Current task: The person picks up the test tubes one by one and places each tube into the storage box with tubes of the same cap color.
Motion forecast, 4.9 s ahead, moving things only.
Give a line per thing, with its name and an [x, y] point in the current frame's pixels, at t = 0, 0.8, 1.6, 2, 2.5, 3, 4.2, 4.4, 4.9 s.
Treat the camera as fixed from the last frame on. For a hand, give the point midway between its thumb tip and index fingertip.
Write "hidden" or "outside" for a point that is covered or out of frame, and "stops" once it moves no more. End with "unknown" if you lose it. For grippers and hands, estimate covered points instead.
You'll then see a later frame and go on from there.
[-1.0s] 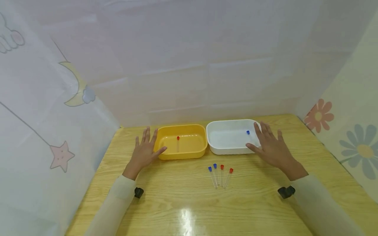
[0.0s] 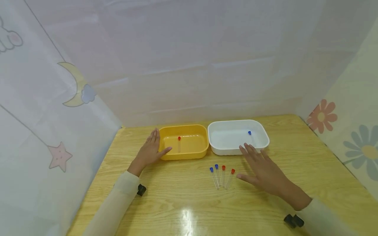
red-capped test tube: [230, 180] [230, 180] [230, 180] [230, 180] [230, 180] [230, 180] [228, 178] [227, 178] [222, 173]
right hand: [244, 162] [238, 174] [235, 176] [234, 177] [234, 179] [235, 179] [232, 179] [230, 179] [225, 174]

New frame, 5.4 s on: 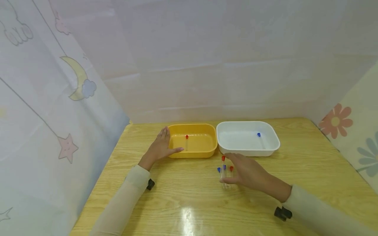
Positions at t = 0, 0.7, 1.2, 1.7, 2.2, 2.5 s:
red-capped test tube: [223, 168] [214, 158] [207, 151] [203, 145] [200, 140] [199, 138]
right hand: [226, 168] [218, 159] [210, 153] [207, 146] [203, 141] [202, 139]

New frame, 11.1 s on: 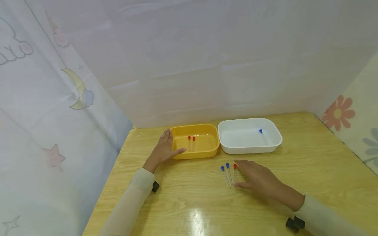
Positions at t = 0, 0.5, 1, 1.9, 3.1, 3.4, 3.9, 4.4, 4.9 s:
red-capped test tube: [235, 175] [235, 175] [235, 175] [235, 175] [235, 176] [234, 174] [232, 171] [229, 168] [222, 163]
right hand: [239, 173] [239, 175] [239, 176] [239, 176] [238, 175] [237, 174] [235, 172] [233, 168] [225, 163]

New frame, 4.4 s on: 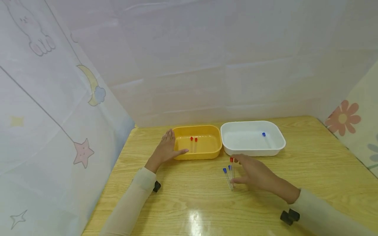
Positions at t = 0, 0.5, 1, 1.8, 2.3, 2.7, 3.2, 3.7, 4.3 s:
red-capped test tube: [232, 170] [225, 165] [222, 160] [216, 152] [212, 146] [210, 143] [206, 141] [202, 141] [200, 142]
right hand: [235, 170] [228, 164] [224, 160] [219, 152] [216, 147] [212, 144] [208, 142] [204, 143] [202, 144]

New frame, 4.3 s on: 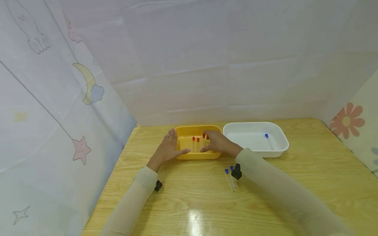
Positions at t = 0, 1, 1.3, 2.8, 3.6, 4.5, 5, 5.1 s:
right hand: [205, 144] [205, 145] [205, 145] [204, 147] [204, 138] [213, 136] [221, 141] [223, 142]

